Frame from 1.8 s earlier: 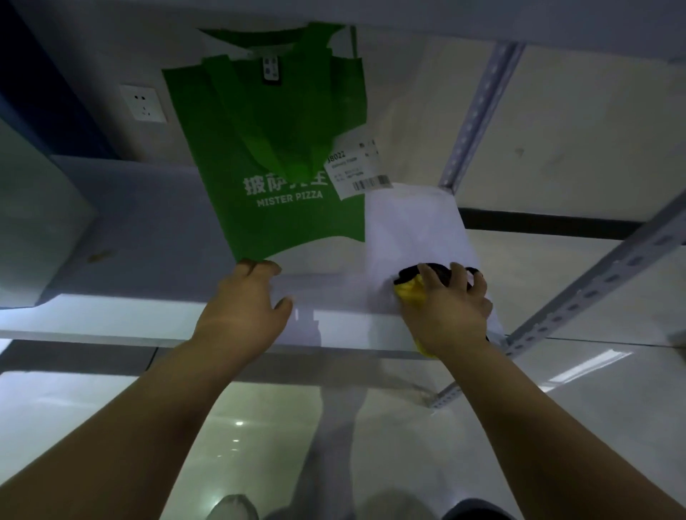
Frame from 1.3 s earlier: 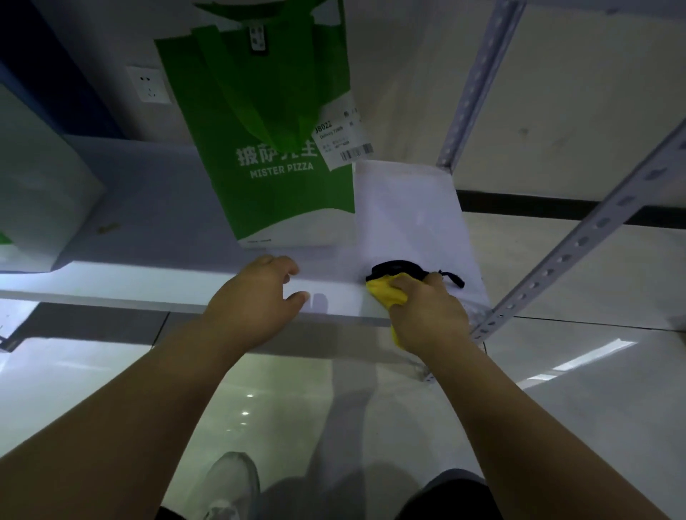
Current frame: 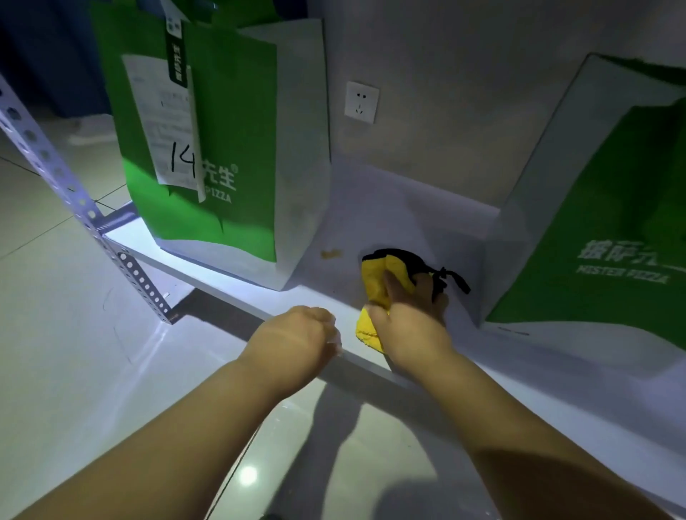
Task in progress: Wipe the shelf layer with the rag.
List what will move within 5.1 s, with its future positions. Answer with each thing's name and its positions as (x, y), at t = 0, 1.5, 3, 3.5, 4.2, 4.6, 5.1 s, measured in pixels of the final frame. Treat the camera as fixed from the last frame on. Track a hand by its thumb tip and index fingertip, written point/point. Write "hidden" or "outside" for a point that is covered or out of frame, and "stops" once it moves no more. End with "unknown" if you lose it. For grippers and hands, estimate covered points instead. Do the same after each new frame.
yellow rag with black trim: (391, 289) (362, 306) (345, 259) (302, 283) (357, 315) (367, 315) (288, 303)
green pizza bag with receipt marked 14: (214, 145) (281, 138) (310, 113) stops
left hand: (343, 331)/(343, 331) (166, 175)/(176, 153) (262, 267)/(259, 257) (249, 270)/(258, 268) (250, 281)/(259, 274) (249, 278)/(257, 274) (251, 277)/(256, 269)
right hand: (373, 304)/(389, 273) (324, 167)/(317, 174) (313, 282)/(361, 236) (286, 304)/(309, 259) (338, 326)/(346, 280) (344, 321)/(371, 284) (274, 303)/(297, 272)

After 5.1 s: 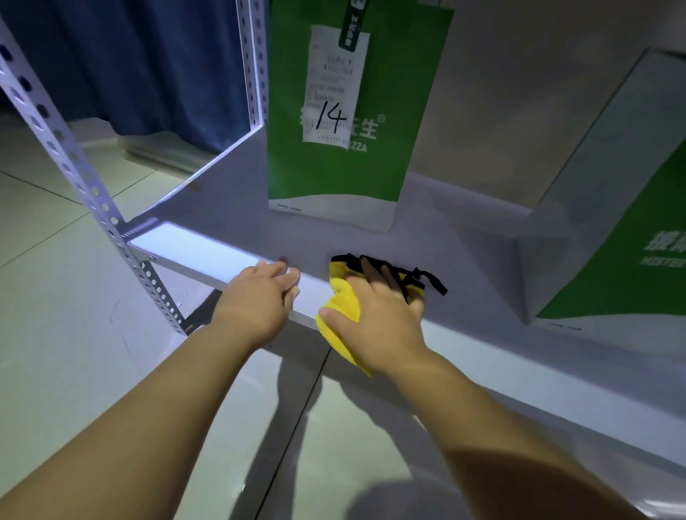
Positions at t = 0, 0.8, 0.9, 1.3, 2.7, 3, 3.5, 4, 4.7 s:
yellow rag with black trim: (349, 306) (232, 237) (229, 232) (206, 234) (150, 189) (136, 188) (144, 194) (166, 237) hidden
left hand: (294, 281)/(294, 274) (194, 250)/(192, 256) (199, 247)/(198, 254) (173, 252)/(182, 254) (163, 250)/(164, 260) (165, 249)/(164, 259) (159, 255)/(162, 265) (120, 286)/(129, 282) unknown
right hand: (325, 307)/(341, 274) (238, 260)/(266, 223) (235, 258)/(254, 223) (218, 256)/(220, 228) (185, 196)/(163, 186) (166, 204)/(150, 199) (172, 207)/(158, 198) (194, 263)/(192, 247) unknown

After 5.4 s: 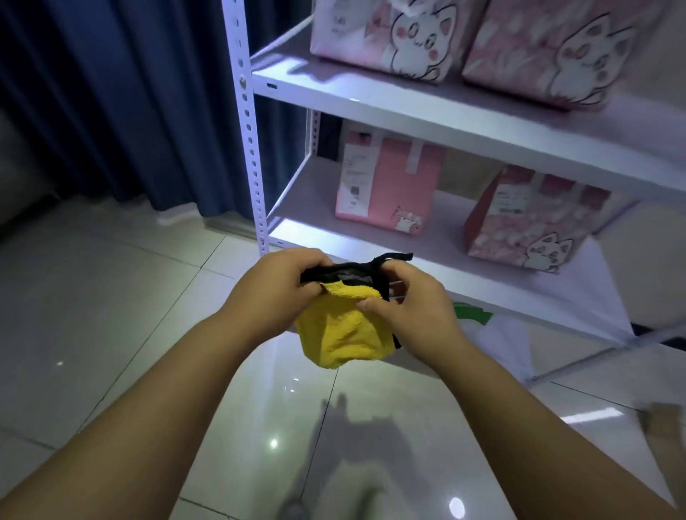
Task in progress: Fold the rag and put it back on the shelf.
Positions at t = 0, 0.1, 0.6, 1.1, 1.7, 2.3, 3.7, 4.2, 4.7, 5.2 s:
yellow rag with black trim: (345, 317) (363, 335) outside outside outside outside outside outside outside outside
left hand: (319, 281)/(340, 274) (332, 287)/(354, 282) (515, 492)/(524, 485) outside unknown
right hand: (356, 299)/(367, 266) (376, 301)/(387, 273) (591, 482)/(556, 447) outside unknown

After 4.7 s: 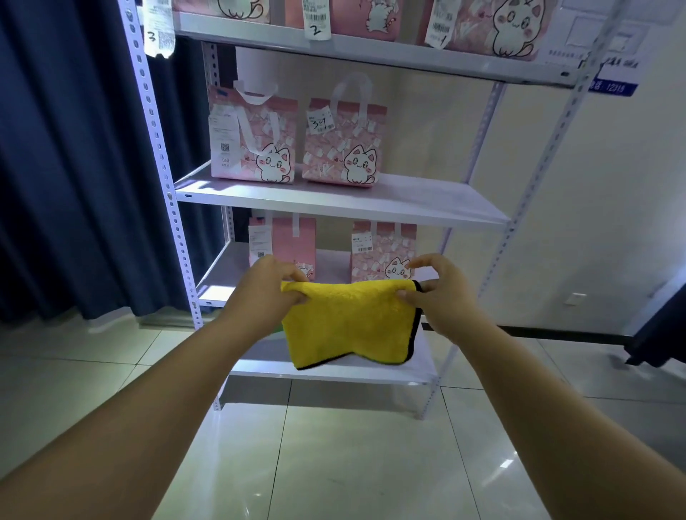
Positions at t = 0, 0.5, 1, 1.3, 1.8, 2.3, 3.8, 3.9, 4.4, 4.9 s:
yellow rag with black trim: (352, 322) (355, 302) (380, 273) (422, 257) (469, 205) (488, 190) (476, 192) (477, 191) (474, 185) (484, 168)
left hand: (305, 293)/(310, 285) (312, 288)/(316, 260) (344, 249)/(345, 243) (384, 229)/(377, 223) (457, 192)/(450, 193) (466, 180)/(475, 173) (470, 186)/(465, 183) (469, 188)/(464, 181) (464, 197)/(466, 190) (452, 184)/(449, 181)
right hand: (395, 289)/(406, 265) (399, 299)/(403, 277) (436, 257)/(440, 253) (463, 233)/(467, 238) (464, 196)/(471, 197) (484, 186)/(480, 175) (478, 195)/(485, 183) (481, 192)/(484, 181) (477, 194)/(479, 190) (472, 179)/(470, 175)

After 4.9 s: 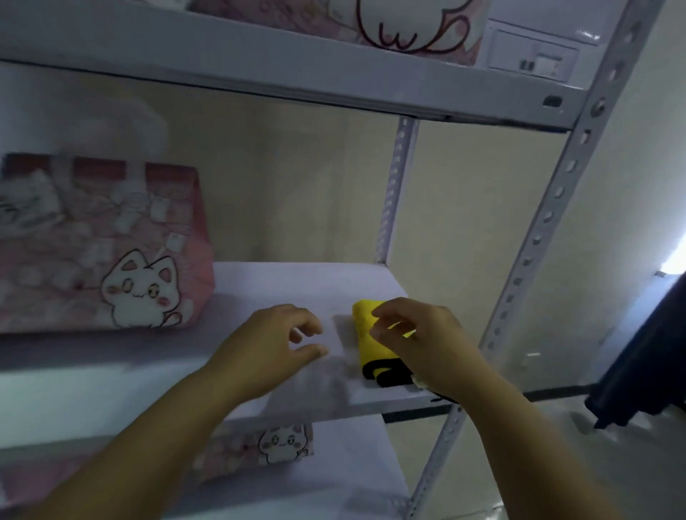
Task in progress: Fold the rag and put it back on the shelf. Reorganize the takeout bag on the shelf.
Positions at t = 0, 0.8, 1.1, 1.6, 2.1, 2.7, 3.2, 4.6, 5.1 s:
left hand: (329, 345)/(324, 334) outside unknown
right hand: (373, 327)/(369, 318) (107, 368)/(113, 353) unknown

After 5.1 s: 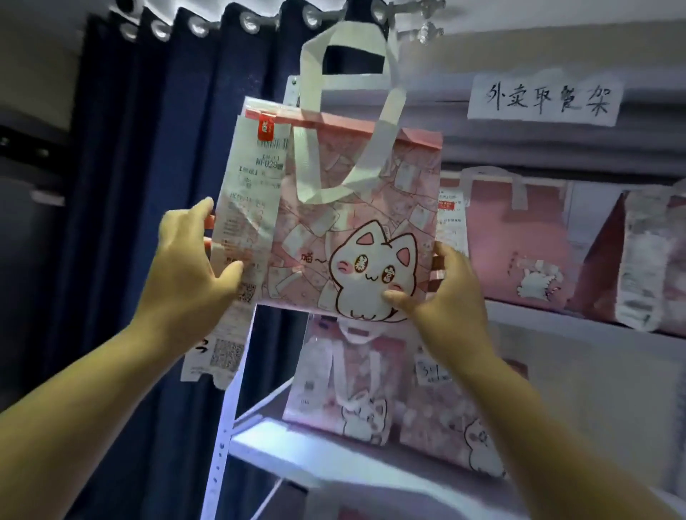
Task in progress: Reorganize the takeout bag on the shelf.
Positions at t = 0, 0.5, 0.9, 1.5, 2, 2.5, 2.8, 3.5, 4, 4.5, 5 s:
pink cat bag with receipt marked 3: (338, 214) (349, 373) (469, 466) (589, 499) (592, 492) (590, 487) stops
pink cat bag with receipt marked 1: (638, 261) (638, 261) (638, 261) (638, 261) (638, 261) (638, 261) (638, 261) outside outside outside (505, 213)
left hand: (237, 259)/(220, 201) (262, 478)/(239, 430) outside/(408, 510) outside/(525, 484) outside/(533, 480) outside/(561, 484) (677, 462)/(653, 425) (665, 300)/(632, 256) (680, 307)/(653, 277) outside (471, 290)/(463, 261)
right hand: (381, 288)/(419, 241) (434, 505)/(477, 444) outside outside outside outside outside outside outside outside (635, 317)/outside

